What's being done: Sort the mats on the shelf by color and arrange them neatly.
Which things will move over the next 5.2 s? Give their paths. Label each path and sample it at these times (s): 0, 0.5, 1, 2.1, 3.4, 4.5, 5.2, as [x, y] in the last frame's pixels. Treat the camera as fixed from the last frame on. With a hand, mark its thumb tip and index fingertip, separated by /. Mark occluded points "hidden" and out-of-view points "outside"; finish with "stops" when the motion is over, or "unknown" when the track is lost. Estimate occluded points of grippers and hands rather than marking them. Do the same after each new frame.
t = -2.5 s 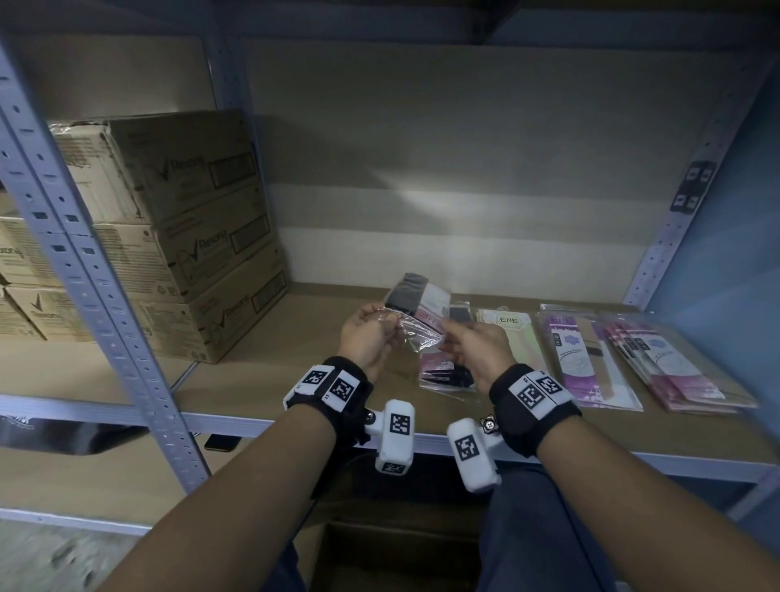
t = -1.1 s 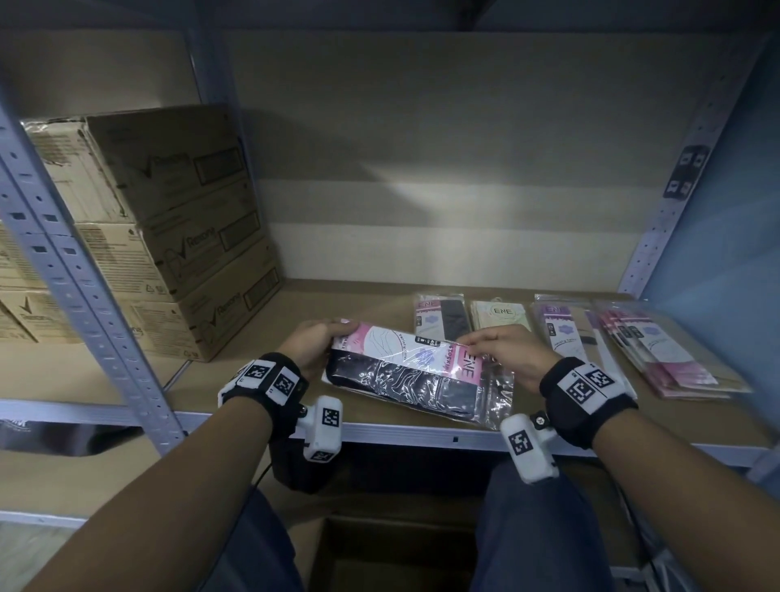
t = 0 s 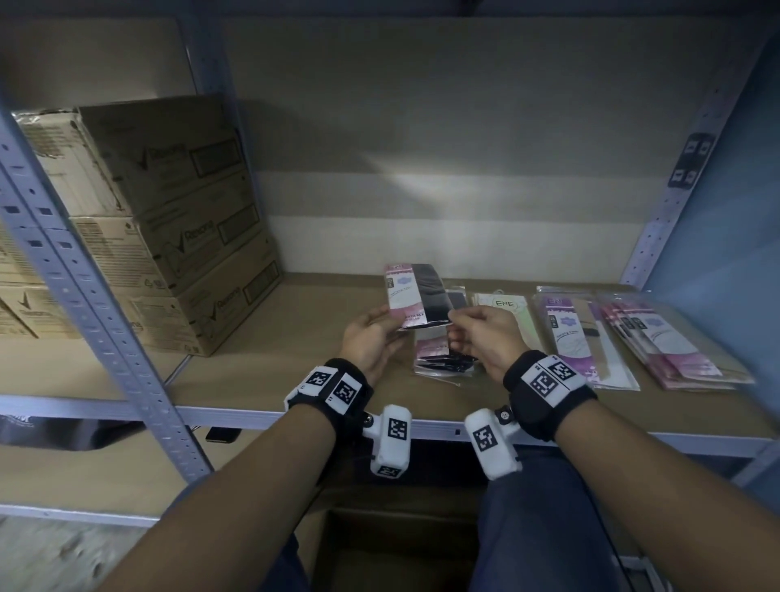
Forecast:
black mat in pink-labelled packet: [417, 295] [447, 314] [446, 320] [444, 322] [352, 315] [346, 304] [344, 313]
stack of black mat packets: [442, 339] [442, 339] [442, 339] [446, 330] [341, 324] [341, 313] [342, 322]
stack of green mat packets: [509, 315] [509, 315] [509, 315] [509, 315] [509, 315] [509, 315] [516, 331]
left hand: [401, 319]/[394, 310] [437, 331]/[425, 321] [434, 343]/[426, 331] [424, 372]/[433, 349] [327, 366]/[331, 343] [378, 344]/[379, 310] [502, 381]/[501, 348]
right hand: [450, 317]/[449, 316] [478, 335]/[481, 336] [477, 348]/[483, 345] [459, 382]/[457, 345] [356, 373]/[355, 340] [410, 350]/[412, 326] [533, 381]/[530, 356]

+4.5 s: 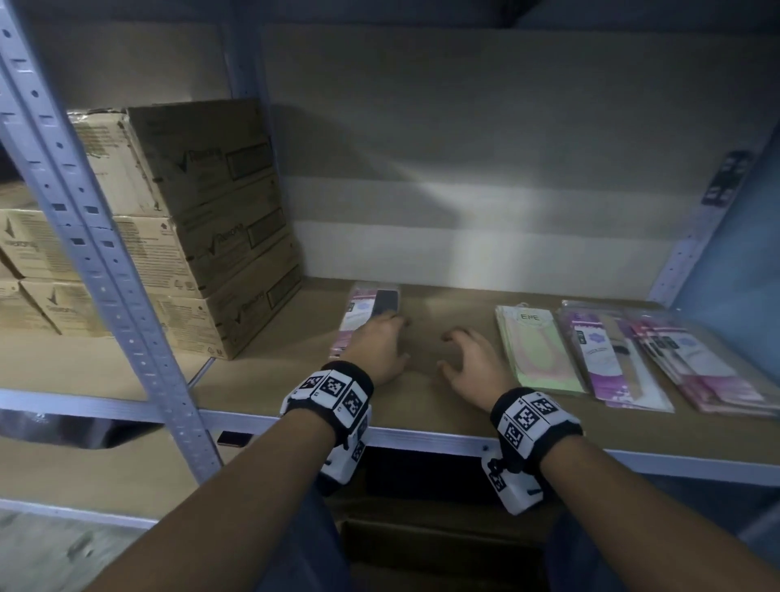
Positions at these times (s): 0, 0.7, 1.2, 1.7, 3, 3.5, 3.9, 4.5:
stack of green mat packets: [537, 348] [544, 346] [538, 346] [527, 344] [456, 328] [452, 324] [455, 331] [455, 331]
left hand: [405, 354]/[406, 320] [531, 397]/[529, 362] [530, 388]/[528, 363] [522, 385]/[518, 360] [442, 364]/[447, 338] [506, 357]/[502, 325] [585, 388]/[582, 356] [611, 395]/[608, 372]
right hand: [437, 362]/[439, 337] [563, 398]/[559, 372] [561, 394]/[554, 376] [548, 390]/[545, 373] [473, 363]/[472, 345] [547, 357]/[548, 335] [633, 398]/[629, 366] [633, 410]/[636, 377]

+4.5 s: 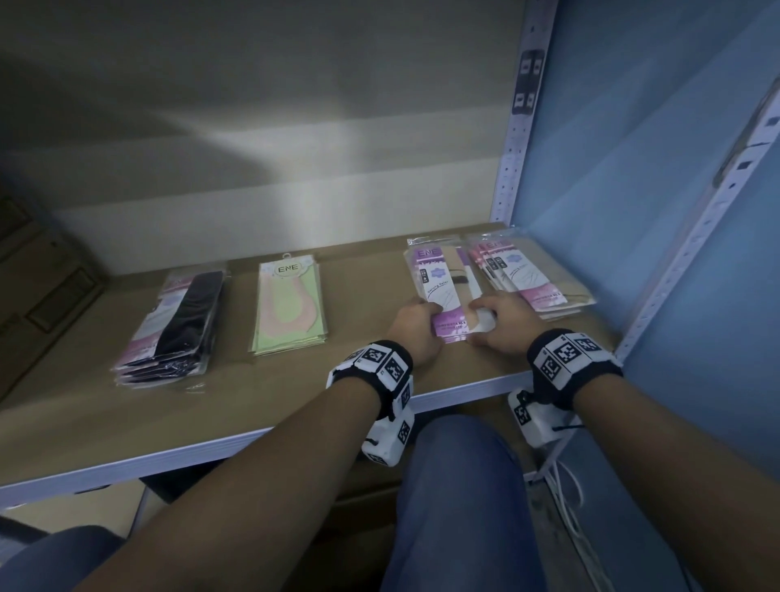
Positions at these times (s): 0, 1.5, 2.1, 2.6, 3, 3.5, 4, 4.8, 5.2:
stack of purple-labelled beige mat packets: [448, 288] [378, 290] [367, 292] stops
stack of pink-labelled beige mat packets: [528, 275] [528, 275] [528, 275] [508, 260] [525, 273] [519, 274] [499, 275] [460, 275] [463, 275]
left hand: [441, 334]/[440, 309] [369, 336]/[374, 319] [347, 339]/[358, 318] [436, 312]/[434, 276] [532, 331]/[529, 294] [528, 311]/[532, 298] [502, 310]/[508, 296] [452, 316]/[462, 298] [445, 303]/[443, 276]
right hand: [465, 341]/[469, 306] [408, 341]/[403, 310] [393, 343]/[388, 311] [486, 300]/[482, 271] [571, 315]/[567, 287] [566, 320]/[560, 291] [538, 323]/[534, 292] [501, 321]/[489, 292] [508, 306]/[498, 278]

